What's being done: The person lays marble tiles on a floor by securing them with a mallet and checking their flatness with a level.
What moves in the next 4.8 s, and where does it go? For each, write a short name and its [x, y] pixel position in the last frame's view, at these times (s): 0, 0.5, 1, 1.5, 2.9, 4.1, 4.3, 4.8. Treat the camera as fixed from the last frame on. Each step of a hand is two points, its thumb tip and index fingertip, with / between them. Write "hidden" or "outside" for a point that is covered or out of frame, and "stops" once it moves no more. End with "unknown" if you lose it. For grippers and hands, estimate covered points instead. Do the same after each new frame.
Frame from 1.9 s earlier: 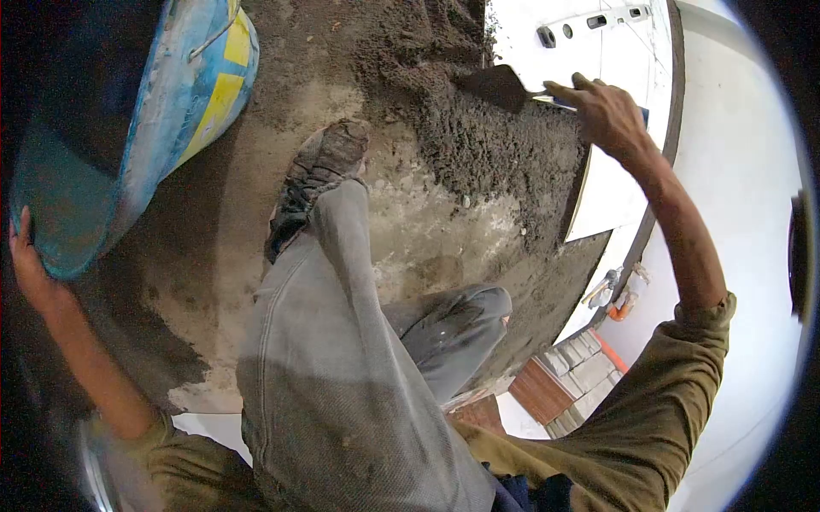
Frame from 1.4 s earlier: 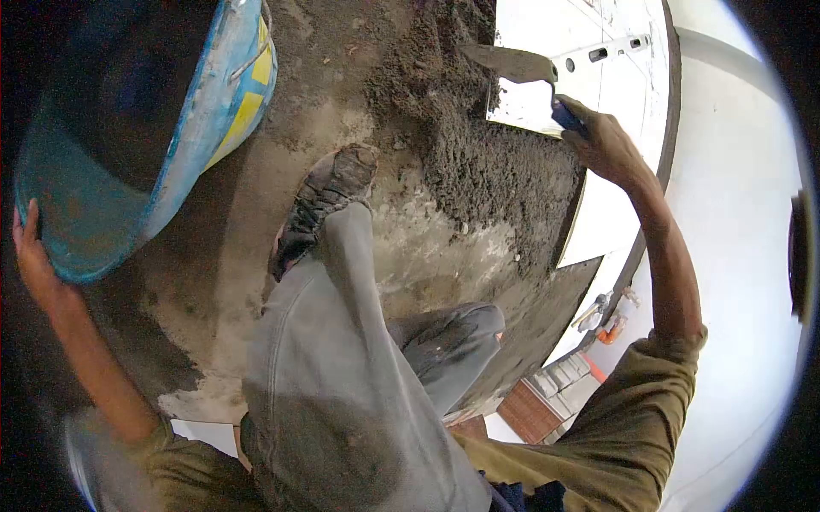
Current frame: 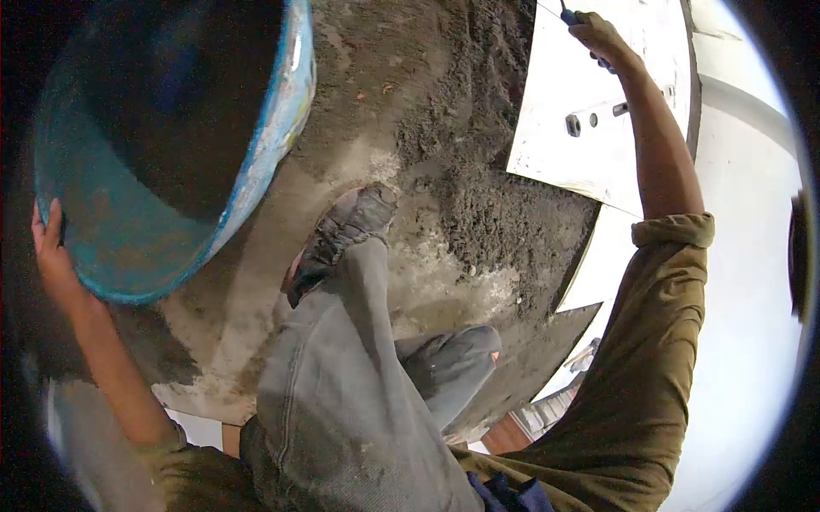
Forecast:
blue bucket with yellow label: [169, 134] [169, 114] [165, 109] [172, 104] [174, 119] [157, 134] [154, 126] [165, 8]
trowel with blue handle: [564, 10] outside outside [567, 29] [559, 154] [596, 217] [608, 287] outside
left hand: [53, 203]/[49, 192] [53, 200]/[49, 191] [50, 204]/[46, 189] [50, 202]/[48, 190] [54, 199]/[55, 186] [66, 182]/[71, 183] [61, 165]/[55, 173] outside/[173, 12]
right hand: [577, 30]/[576, 25] [606, 20]/[597, 9] outside [604, 51]/[598, 47] [592, 179]/[600, 180] [571, 278]/[568, 281] [604, 334]/[596, 321] outside

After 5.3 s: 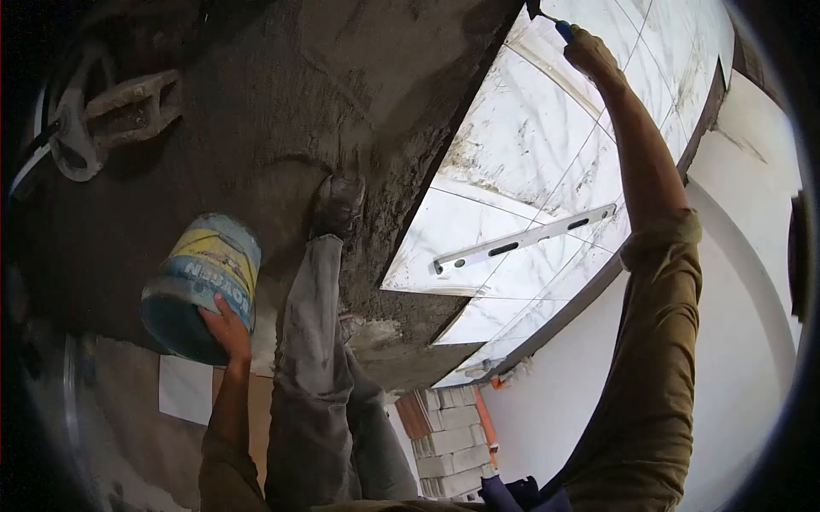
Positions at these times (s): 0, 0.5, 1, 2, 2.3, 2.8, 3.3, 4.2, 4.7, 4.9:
blue bucket with yellow label: [202, 289] [199, 291] [198, 293] [201, 311] [203, 332] [221, 330] [219, 322] [212, 309] [205, 292] [203, 293]
trowel with blue handle: [546, 17] [515, 77] [487, 137] [465, 168] [414, 280] [393, 269] [363, 265] [368, 186] [492, 44] [385, 103]
right hand: [571, 47]/[567, 34] [559, 99]/[551, 90] [532, 150]/[522, 134] [492, 194]/[493, 182] [441, 310]/[446, 300] [368, 284]/[377, 282] [345, 275]/[357, 274] [346, 213]/[363, 208] [449, 55]/[462, 66] [380, 130]/[394, 125]

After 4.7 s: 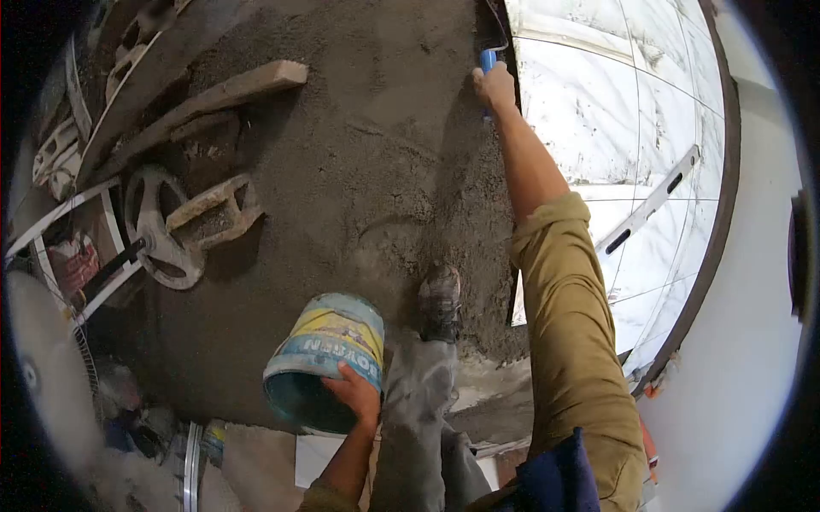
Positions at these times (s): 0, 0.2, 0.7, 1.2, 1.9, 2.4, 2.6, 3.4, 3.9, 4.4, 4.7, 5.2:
blue bucket with yellow label: [325, 362] [324, 364] [323, 373] [331, 398] [337, 400] [340, 399] [345, 396] [350, 391] [346, 391] [342, 398] [344, 401] [346, 393]
trowel with blue handle: [501, 42] [443, 140] [481, 138] [402, 228] [399, 301] [382, 299] [416, 299] [497, 347] [447, 352] [474, 311] [424, 314] [464, 300]
right hand: [473, 71]/[491, 76] [451, 166]/[461, 157] [463, 176]/[479, 171] [412, 263]/[419, 252] [416, 312]/[424, 299] [401, 311]/[409, 299] [425, 319]/[430, 310] [493, 362]/[502, 358] [451, 365]/[460, 363] [458, 325]/[468, 325] [432, 332]/[445, 323] [451, 322]/[462, 319]

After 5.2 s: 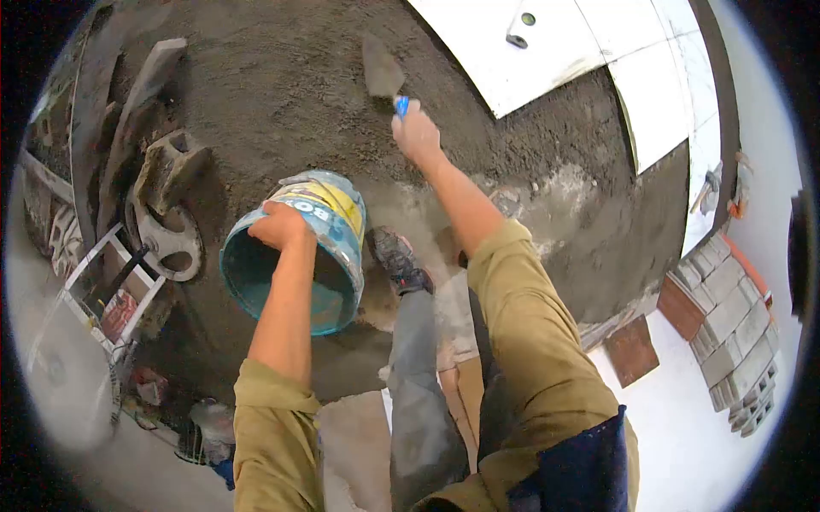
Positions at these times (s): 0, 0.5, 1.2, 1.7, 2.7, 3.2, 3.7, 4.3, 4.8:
blue bucket with yellow label: [295, 252] [299, 250] [300, 253] [286, 241] [296, 282] [294, 279] [301, 275] [313, 269] [314, 264]
trowel with blue handle: [391, 93] [468, 115] [438, 155] [520, 213] [508, 143] [511, 141] [547, 158] [547, 160] [575, 159]
left hand: [265, 203]/[264, 221] [267, 202]/[267, 221] [266, 203]/[264, 220] [261, 193]/[247, 190] [315, 219]/[304, 227] [316, 217]/[304, 225] [316, 217]/[304, 226] [317, 217]/[299, 229] [317, 216]/[298, 229]
right hand: [393, 126]/[407, 118] [476, 140]/[489, 137] [442, 188]/[453, 178] [513, 234]/[522, 232] [519, 176]/[526, 172] [505, 173]/[512, 165] [555, 194]/[560, 178] [559, 195]/[561, 183] [572, 190]/[580, 198]

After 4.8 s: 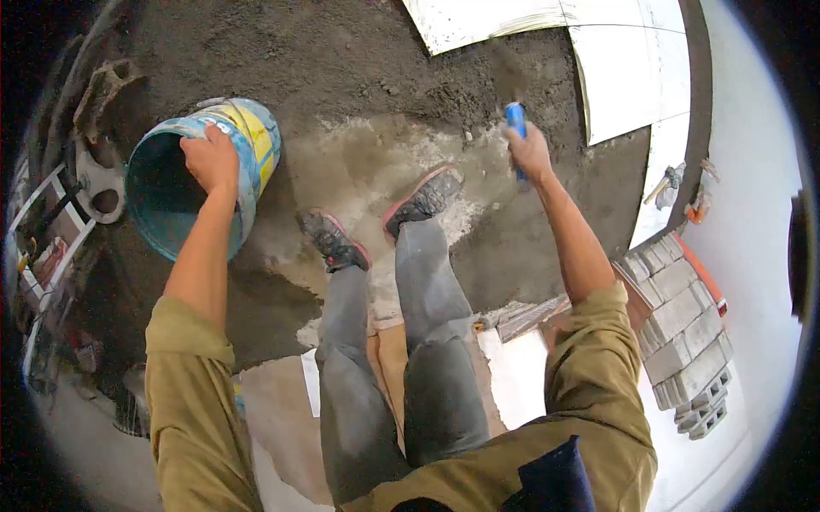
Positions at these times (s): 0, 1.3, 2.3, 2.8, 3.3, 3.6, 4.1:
blue bucket with yellow label: [202, 177] [243, 193] [341, 211] [343, 204] [334, 204] [331, 205] [339, 200]
trowel with blue handle: [512, 97] [538, 269] [607, 184] [611, 172] [612, 103] [602, 54] [600, 45]
left hand: [210, 122]/[194, 139] [278, 225]/[252, 227] [351, 179]/[331, 197] stops
right hand: [505, 130]/[514, 141] [527, 286]/[523, 288] [614, 205]/[616, 198] [623, 188]/[623, 185] [632, 122]/[631, 121] [627, 77]/[625, 75] [626, 62]/[622, 60]

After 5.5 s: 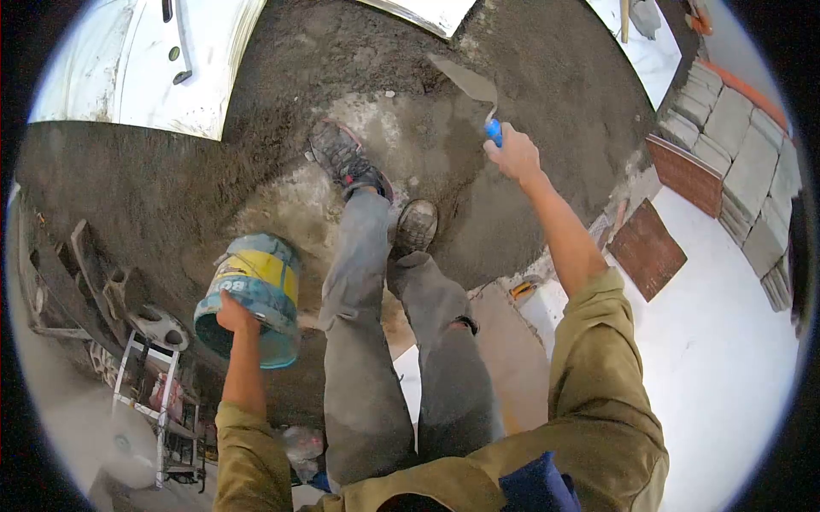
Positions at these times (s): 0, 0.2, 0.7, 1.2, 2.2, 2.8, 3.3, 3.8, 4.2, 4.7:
trowel with blue handle: [492, 105] [459, 72] [333, 27] [324, 97] [377, 104] [516, 148] [523, 69] [503, 49] [506, 38] outside
left hand: [223, 288]/[232, 298] [222, 288]/[231, 296] [222, 290]/[229, 296] [222, 289]/[226, 293] [223, 288]/[232, 296] [221, 287]/[228, 299] [242, 307]/[233, 305] [248, 320]/[236, 309] [240, 298]/[242, 307] [237, 300]/[237, 307]
right hand: [489, 137]/[501, 130] [454, 106]/[467, 99] [341, 37]/[360, 35] [335, 115]/[350, 105] [377, 123]/[387, 117] [511, 165]/[512, 174] [557, 87]/[552, 79] [537, 64]/[531, 57] [550, 54]/[531, 37] outside

